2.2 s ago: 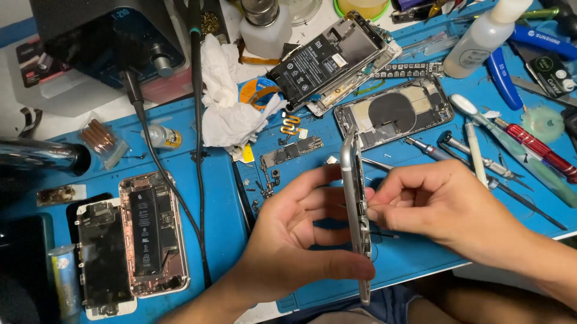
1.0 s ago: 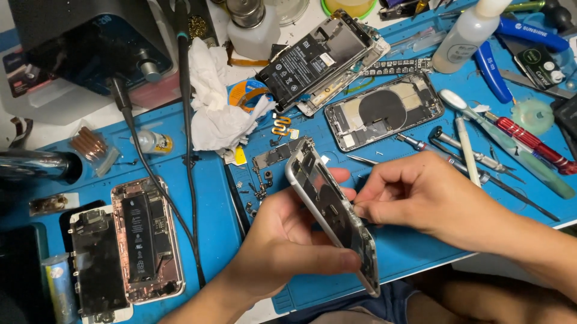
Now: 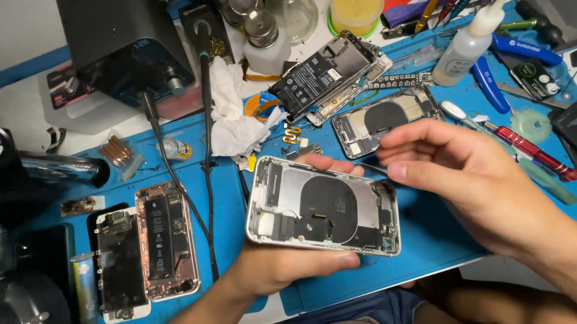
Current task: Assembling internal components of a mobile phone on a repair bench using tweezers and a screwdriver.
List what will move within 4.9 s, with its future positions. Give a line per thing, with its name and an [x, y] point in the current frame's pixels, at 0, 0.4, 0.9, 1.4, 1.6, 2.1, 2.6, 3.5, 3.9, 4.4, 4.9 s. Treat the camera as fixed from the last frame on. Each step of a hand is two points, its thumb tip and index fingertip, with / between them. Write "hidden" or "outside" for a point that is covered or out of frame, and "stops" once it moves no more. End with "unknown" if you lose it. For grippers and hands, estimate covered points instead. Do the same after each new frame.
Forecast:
silver phone rear housing: [323, 207] [333, 223] [335, 227] [336, 225] [337, 226] [336, 231] [331, 219] [336, 215] [336, 213] [340, 222] [339, 224]
left hand: [352, 261]/[334, 165] [368, 259]/[341, 183] [372, 258]/[342, 195] [370, 254]/[342, 191] [368, 252]/[343, 197] [368, 252]/[342, 200] [355, 263]/[326, 177] [362, 264]/[321, 152] [361, 267]/[336, 156] [369, 281]/[358, 173] [369, 287]/[357, 175]
right hand: [393, 172]/[381, 146] [375, 190]/[366, 166] [366, 189]/[363, 182] [367, 185]/[369, 179] [366, 185]/[371, 178] [365, 189]/[373, 180] [390, 192]/[379, 166] [389, 201]/[369, 186] [377, 209]/[366, 193] [378, 212]/[383, 202] [377, 214]/[386, 203]

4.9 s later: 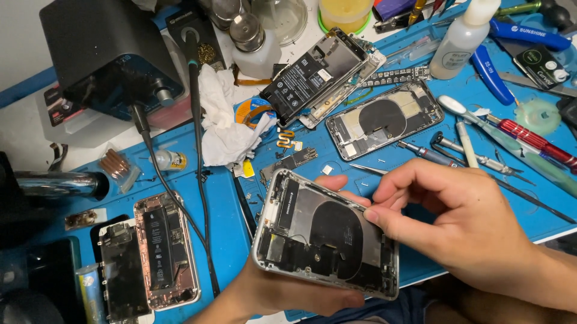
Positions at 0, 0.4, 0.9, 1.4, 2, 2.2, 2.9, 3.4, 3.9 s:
silver phone rear housing: [326, 234] [325, 236] [326, 246] [328, 266] [327, 258] [330, 256] [329, 239] [330, 224] [337, 226]
left hand: [355, 301]/[345, 180] [353, 306]/[344, 183] [344, 278]/[338, 211] [356, 287]/[336, 247] [351, 276]/[350, 233] [349, 267]/[354, 237] [344, 262]/[345, 203] [345, 259]/[337, 182] [368, 295]/[348, 179]
right hand: [370, 220]/[378, 207] [371, 222]/[380, 209] [375, 230]/[389, 217] [378, 244]/[397, 228] [388, 249]/[395, 231] [388, 251]/[400, 239] [389, 232]/[386, 210] [388, 212]/[382, 196] [373, 215]/[373, 200]

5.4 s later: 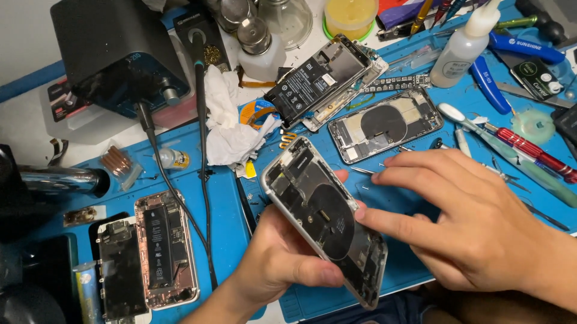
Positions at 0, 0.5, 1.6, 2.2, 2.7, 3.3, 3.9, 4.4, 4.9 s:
silver phone rear housing: [325, 221] [287, 191] [271, 175] [288, 188] [307, 204] stops
left hand: [337, 275]/[341, 177] [286, 230]/[308, 153] [287, 197]/[304, 149] [325, 217]/[328, 163] [340, 244]/[346, 221] [341, 244]/[344, 217] [340, 239]/[339, 215] [342, 243]/[344, 219] [337, 241]/[344, 219]
right hand: [407, 227]/[361, 213] [435, 179]/[402, 172] [363, 234]/[347, 224] [363, 238]/[362, 238] [376, 245]/[362, 231] [367, 251]/[360, 246] [361, 246]/[360, 236] [359, 248]/[357, 237] [361, 249]/[353, 238]

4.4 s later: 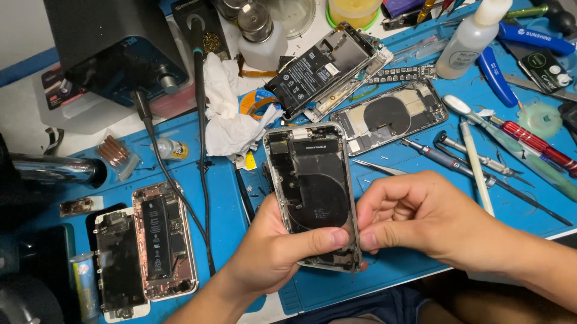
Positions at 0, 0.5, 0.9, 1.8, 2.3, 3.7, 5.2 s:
silver phone rear housing: [313, 197] [310, 196] [321, 206] [307, 193] [284, 168] [296, 170] [315, 172]
left hand: [344, 236]/[346, 212] [339, 234]/[346, 212] [350, 242]/[362, 228] [330, 236]/[329, 175] [331, 209]/[317, 176] [326, 204]/[312, 168] [313, 205]/[334, 173]
right hand: [360, 241]/[359, 230] [363, 243]/[355, 231] [369, 202]/[357, 223] [391, 198]/[371, 156] [373, 217]/[362, 204] [395, 217]/[403, 215] [396, 212]/[388, 200]

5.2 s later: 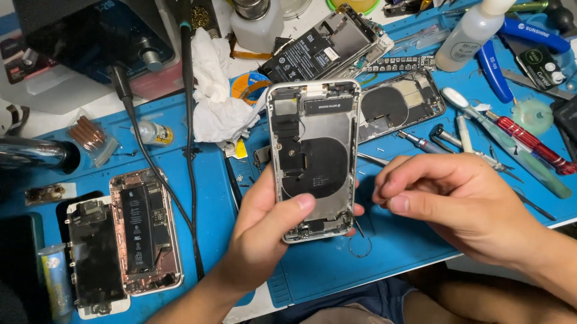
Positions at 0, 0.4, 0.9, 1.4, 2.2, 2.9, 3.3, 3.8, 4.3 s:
silver phone rear housing: [314, 162] [314, 160] [316, 161] [318, 162] [320, 162] [324, 165] [333, 178] [338, 181] [339, 181]
tiny metal clip: [385, 202] [385, 200] [387, 203] [397, 218] [394, 208] [392, 199] [384, 208] [374, 219] [364, 230]
left hand: [311, 197]/[333, 164] [295, 188]/[340, 162] [292, 183]/[347, 172] [296, 186]/[345, 169] [295, 193]/[339, 164] [293, 191]/[337, 166] [312, 230]/[355, 172] [306, 217]/[358, 172] [310, 211]/[361, 171]
right hand: [393, 206]/[386, 193] [394, 204]/[388, 191] [393, 206]/[386, 195] [400, 224]/[394, 198] [405, 228]/[402, 197] [401, 197]/[393, 194] [394, 209]/[380, 210] [385, 214]/[373, 215] [381, 218]/[369, 221]

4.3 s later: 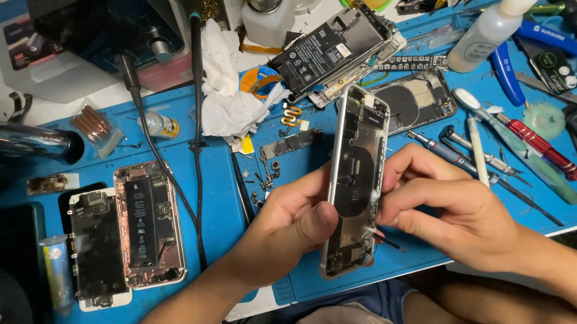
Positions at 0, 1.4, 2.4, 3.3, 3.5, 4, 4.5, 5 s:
left hand: [328, 210]/[374, 171] [343, 234]/[370, 159] [360, 260]/[361, 150] [358, 255]/[350, 139] stops
right hand: [393, 219]/[379, 221] [394, 218]/[377, 215] [387, 209]/[383, 195] stops

